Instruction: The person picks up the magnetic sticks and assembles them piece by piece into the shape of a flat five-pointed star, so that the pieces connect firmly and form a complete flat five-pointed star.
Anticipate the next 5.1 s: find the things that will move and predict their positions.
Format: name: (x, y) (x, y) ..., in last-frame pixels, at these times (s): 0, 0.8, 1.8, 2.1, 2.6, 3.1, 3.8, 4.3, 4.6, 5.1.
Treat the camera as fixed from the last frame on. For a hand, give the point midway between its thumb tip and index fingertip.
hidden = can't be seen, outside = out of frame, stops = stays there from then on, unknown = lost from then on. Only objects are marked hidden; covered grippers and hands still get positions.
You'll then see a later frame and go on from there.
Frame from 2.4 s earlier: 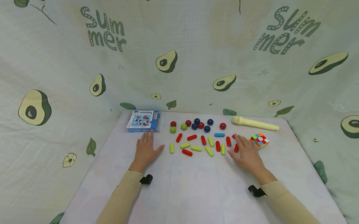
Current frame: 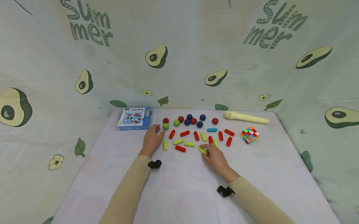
green magnetic ball: (165, 126) (166, 125) (178, 127) (184, 132) (193, 140) (197, 145) (199, 146) stops
left hand: (162, 130) (166, 126) (178, 128) (186, 133) (195, 141) (199, 146) (201, 147) (200, 147) (197, 147) (194, 148)

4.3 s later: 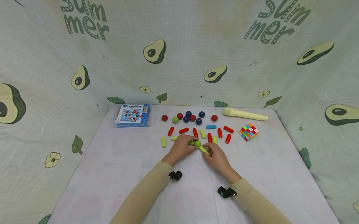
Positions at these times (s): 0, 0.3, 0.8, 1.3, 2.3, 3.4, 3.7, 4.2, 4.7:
left hand: (199, 145) (196, 144) (193, 145) (195, 146) (196, 150) (193, 149) (192, 146) (176, 130) (162, 121)
right hand: (204, 152) (205, 152) (206, 153) (206, 151) (206, 151) (202, 146) (201, 144) (198, 143) (198, 143)

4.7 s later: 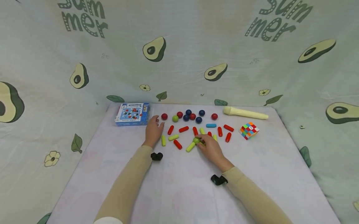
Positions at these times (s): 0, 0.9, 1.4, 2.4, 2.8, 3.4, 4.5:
red magnetic ball: (164, 116) (164, 117) (163, 121) (183, 143) (185, 149) (185, 153) (185, 152)
left hand: (162, 120) (166, 117) (165, 121) (186, 144) (187, 151) (187, 155) (190, 155)
right hand: (198, 142) (197, 142) (197, 142) (193, 147) (196, 147) (198, 143) (215, 123)

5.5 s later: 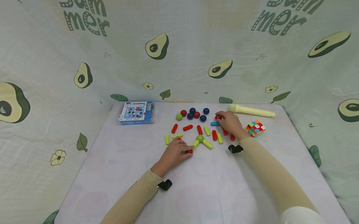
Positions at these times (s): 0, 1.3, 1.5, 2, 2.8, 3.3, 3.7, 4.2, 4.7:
red magnetic ball: (219, 116) (217, 150) stops
lime green magnetic stick: (219, 138) (219, 138) (219, 138) (219, 138) (219, 138) (219, 138) (221, 139) (223, 152) (217, 157)
left hand: (194, 153) (210, 147) stops
right hand: (218, 119) (216, 153) (217, 153) (217, 153) (217, 151) (223, 140) (221, 141) (222, 154) (219, 159)

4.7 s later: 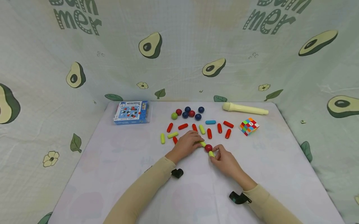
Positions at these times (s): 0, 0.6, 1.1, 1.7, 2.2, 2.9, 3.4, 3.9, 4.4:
lime green magnetic stick: (203, 144) (202, 143) (203, 141) (204, 141) (204, 140) (204, 139) (204, 139) (202, 139) (200, 135)
red magnetic ball: hidden hidden (186, 150) (185, 148) (185, 148) (185, 146) (185, 146) (185, 146) (185, 141)
red magnetic stick: (175, 140) (175, 140) (176, 142) (177, 144) (174, 146) (182, 154) (182, 156) (182, 157) (182, 152)
left hand: (204, 145) (204, 144) (196, 138) (178, 146) (178, 147) (184, 154) (185, 149) (188, 148) (187, 143)
right hand: (214, 157) (211, 149) (211, 147) (212, 147) (212, 147) (212, 146) (212, 146) (210, 147) (207, 143)

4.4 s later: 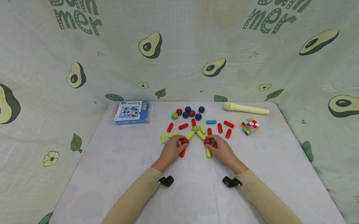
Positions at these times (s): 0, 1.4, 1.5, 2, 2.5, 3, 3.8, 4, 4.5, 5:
dark blue magnetic ball: (198, 116) (198, 116) (198, 116) (198, 116) (200, 118) (204, 126) (213, 145) (212, 148) (213, 155) (210, 159)
left hand: (187, 143) (187, 141) (187, 141) (187, 141) (187, 141) (187, 141) (192, 140) (202, 142) (210, 141) (210, 141)
right hand: (208, 143) (207, 126) (206, 123) (199, 116) (200, 119) (205, 126) (213, 148) (214, 151) (214, 158) (212, 162)

